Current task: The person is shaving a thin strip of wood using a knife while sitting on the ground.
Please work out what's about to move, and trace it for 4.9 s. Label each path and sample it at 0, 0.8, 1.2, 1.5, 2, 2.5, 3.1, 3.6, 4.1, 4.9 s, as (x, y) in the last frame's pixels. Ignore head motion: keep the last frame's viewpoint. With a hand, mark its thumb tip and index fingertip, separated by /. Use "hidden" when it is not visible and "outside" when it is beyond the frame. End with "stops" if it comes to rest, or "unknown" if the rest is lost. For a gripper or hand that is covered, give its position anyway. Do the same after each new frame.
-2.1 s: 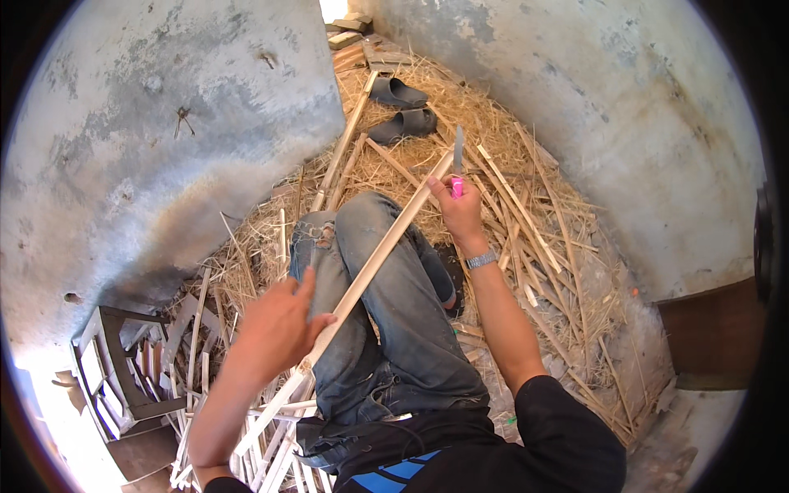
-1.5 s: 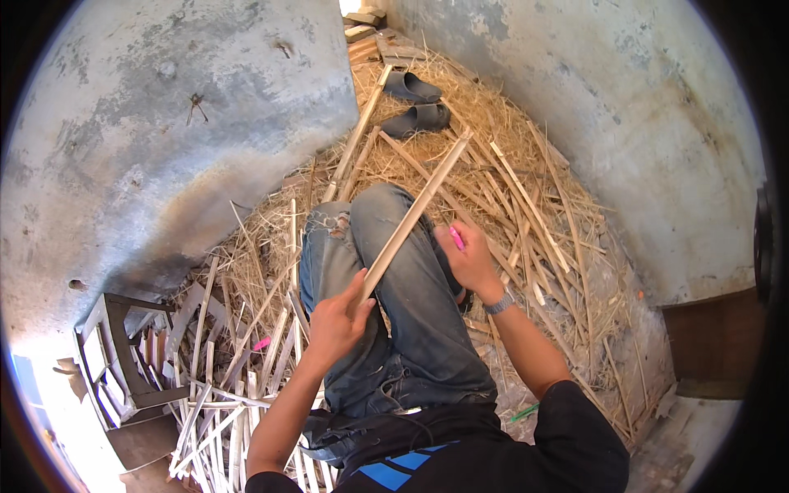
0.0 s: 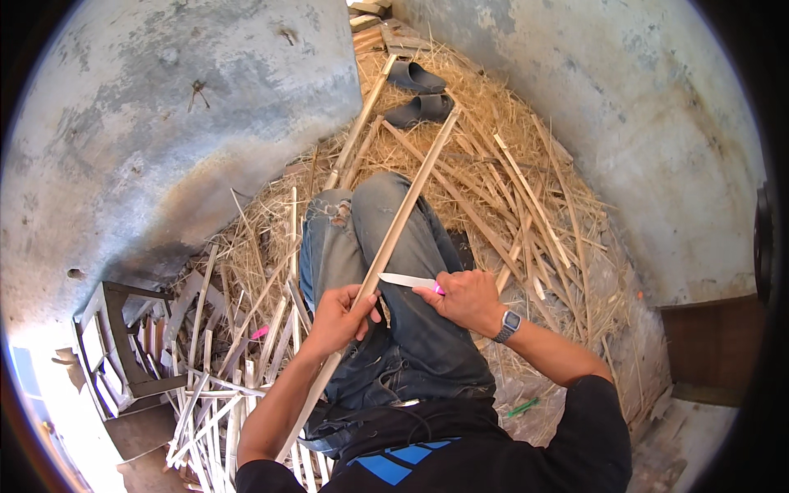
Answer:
long thin wooden strip: (372, 277) (382, 290) (380, 282) (365, 289) (365, 299) (355, 311) (359, 304) (352, 318) (349, 315) (358, 290)
knife with pink handle: (422, 283) (459, 233) (439, 261) (432, 243) (446, 250) (453, 238) (440, 246) (491, 215) (447, 197) (429, 261)
left hand: (375, 295)/(380, 297) (379, 320)/(386, 316) (378, 307)/(385, 304) (355, 334)/(362, 332) (345, 355)/(355, 351) (330, 373)/(340, 365) (340, 357)/(350, 355) (326, 381)/(334, 377) (327, 373)/(333, 364) (369, 291)/(363, 269)
right hand: (417, 293)/(450, 293) (457, 241)/(474, 255) (437, 272)/(461, 278) (436, 246)/(458, 259) (446, 256)/(467, 273) (453, 243)/(472, 264) (438, 254)/(462, 262) (480, 208)/(497, 236) (421, 207)/(449, 226) (427, 269)/(452, 278)

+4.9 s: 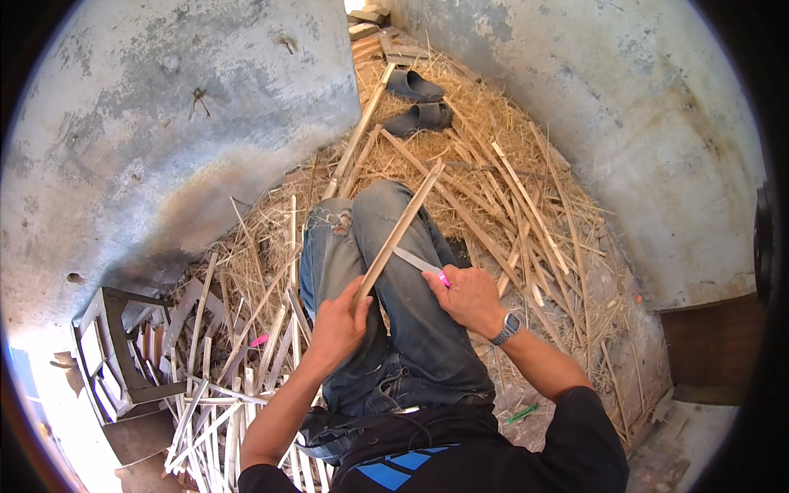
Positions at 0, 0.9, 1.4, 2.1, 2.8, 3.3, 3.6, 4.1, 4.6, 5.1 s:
long thin wooden strip: (359, 298) (337, 337) (334, 346) (339, 333) (369, 311) (369, 312) (371, 311) (375, 298) stops
knife with pink handle: (429, 269) (426, 271) (430, 265) (460, 230) (430, 209) (429, 209) (429, 204) (418, 236) (398, 268) (437, 206)
left hand: (369, 299)/(363, 277) (344, 344)/(339, 323) (337, 362)/(332, 343) (341, 358)/(341, 345) (362, 324)/(385, 317) (363, 325)/(386, 315) (366, 322)/(389, 311) (372, 304)/(395, 296) (372, 301)/(396, 295) (355, 341)/(362, 325)
right hand: (427, 277)/(451, 285) (425, 281)/(451, 287) (428, 272)/(454, 276) (465, 228)/(461, 263) (441, 209)/(447, 223) (437, 209)/(439, 224) (437, 207)/(434, 216) (427, 235)/(422, 241) (405, 270)/(425, 274) (420, 219)/(430, 231)

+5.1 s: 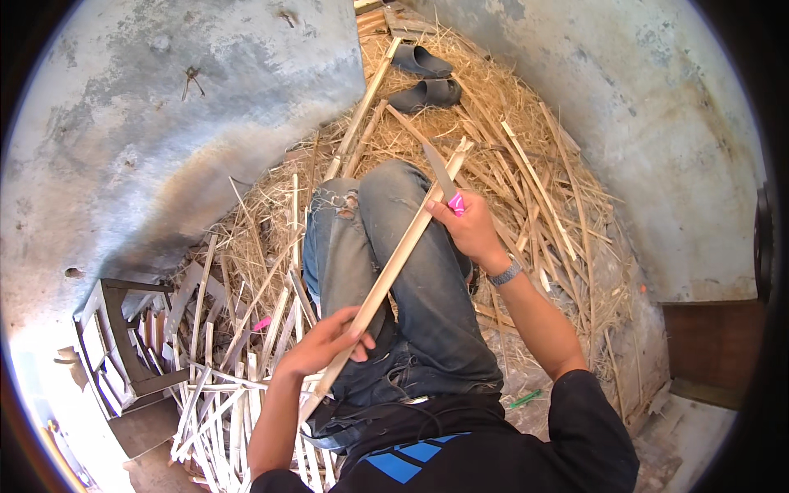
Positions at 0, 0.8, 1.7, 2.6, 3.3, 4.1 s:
long thin wooden strip: (383, 283) (369, 272) (383, 255) (379, 242) (393, 220) (385, 250)
knife with pink handle: (449, 189) (449, 172) (411, 218) (455, 143) (413, 227) (453, 128)
left hand: (361, 330)/(368, 313) (309, 369)/(312, 352) (351, 319)/(357, 308) (341, 328)/(332, 306) (388, 247)/(389, 230) (335, 340)/(346, 332)
right hand: (431, 203)/(440, 215) (445, 178)/(456, 198) (419, 220)/(434, 235) (458, 141)/(463, 164) (424, 228)/(435, 247) (458, 128)/(468, 157)

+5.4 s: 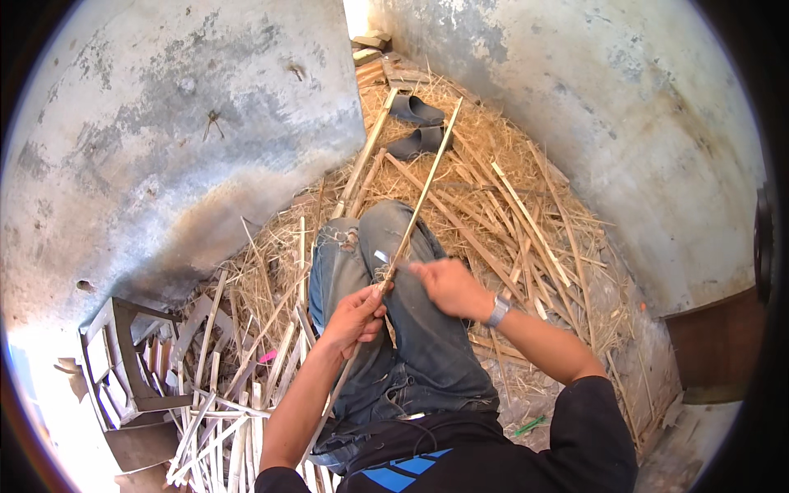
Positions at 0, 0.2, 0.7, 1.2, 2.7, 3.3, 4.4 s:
long thin wooden strip: (393, 269) (395, 266) (403, 270) (414, 261) (397, 272) (398, 272) (390, 278)
knife with pink handle: (404, 265) (413, 262) (423, 251) (410, 271) (496, 167) (472, 183) (432, 252)
left hand: (378, 290)/(391, 288) (376, 289)/(392, 288) (395, 309)/(391, 287) (402, 308)/(393, 283) (339, 369)/(336, 345) (337, 371)/(332, 348) (340, 364)/(334, 340)
right hand: (413, 265)/(425, 281) (421, 265)/(436, 285) (421, 258)/(432, 285) (402, 287)/(417, 298) (476, 169)/(502, 166) (450, 197)/(471, 215) (445, 244)/(448, 257)

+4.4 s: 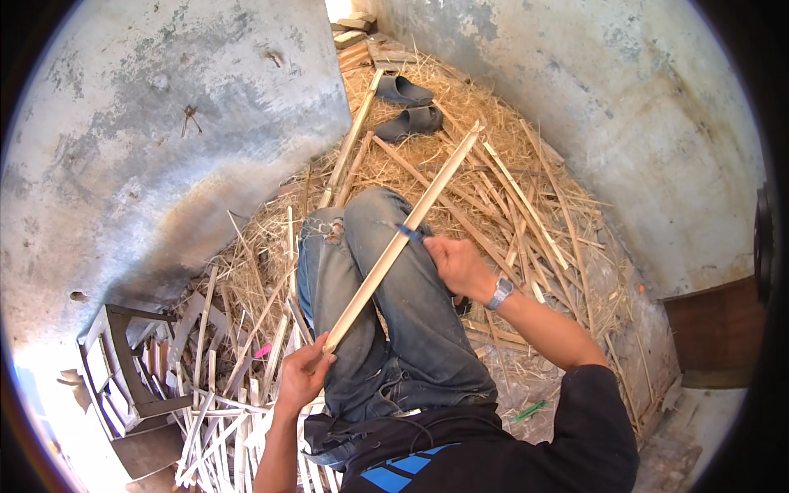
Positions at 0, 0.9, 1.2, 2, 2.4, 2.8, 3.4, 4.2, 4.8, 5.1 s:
long thin wooden strip: (380, 269) (388, 251) (383, 256) (379, 260) (379, 258) (380, 260) (393, 243) (386, 261) (370, 274) (368, 273)
knife with pink handle: (422, 240) (463, 170) (408, 241) (437, 204) (423, 186) (399, 213) (413, 230) (458, 163) (459, 155) (445, 185)
left hand: (333, 360)/(325, 336) (352, 337)/(350, 321) (353, 336)/(352, 320) (351, 327)/(360, 311) (353, 326)/(361, 311) (354, 325)/(364, 310) (372, 297)/(377, 281) (346, 352)/(337, 328) (316, 362)/(309, 345) (314, 359)/(308, 345)
right hand: (435, 231)/(440, 244) (466, 175)/(474, 208) (413, 240)/(432, 262) (441, 205)/(452, 232) (434, 184)/(447, 217) (411, 213)/(426, 237) (414, 253)/(423, 269) (440, 173)/(462, 197) (461, 161)/(468, 191) (449, 185)/(465, 219)

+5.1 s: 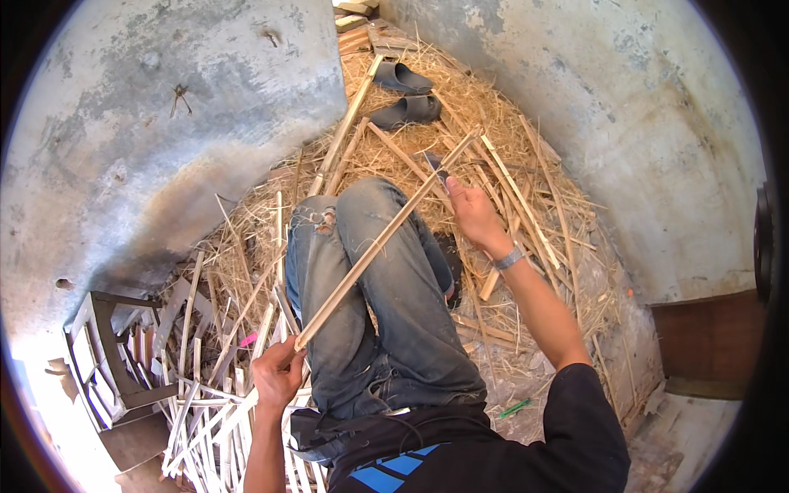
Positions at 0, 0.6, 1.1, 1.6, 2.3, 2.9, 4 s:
long thin wooden strip: (360, 265) (363, 257) (361, 255) (370, 239) (375, 243) (381, 238) (387, 244)
knife with pink handle: (445, 177) (468, 139) (428, 177) (388, 231) (414, 199) (406, 216) (395, 254)
left hand: (301, 352)/(296, 338) (312, 344)/(301, 330) (314, 340)/(302, 326) (345, 298)/(332, 282) (362, 286)/(348, 269) (372, 274)/(361, 261) (381, 276)/(369, 275)
right hand: (450, 178)/(463, 214) (466, 149)/(475, 185) (440, 173)/(458, 210) (396, 228)/(420, 255) (431, 187)/(442, 222) (418, 207)/(433, 238) (407, 248)/(426, 273)

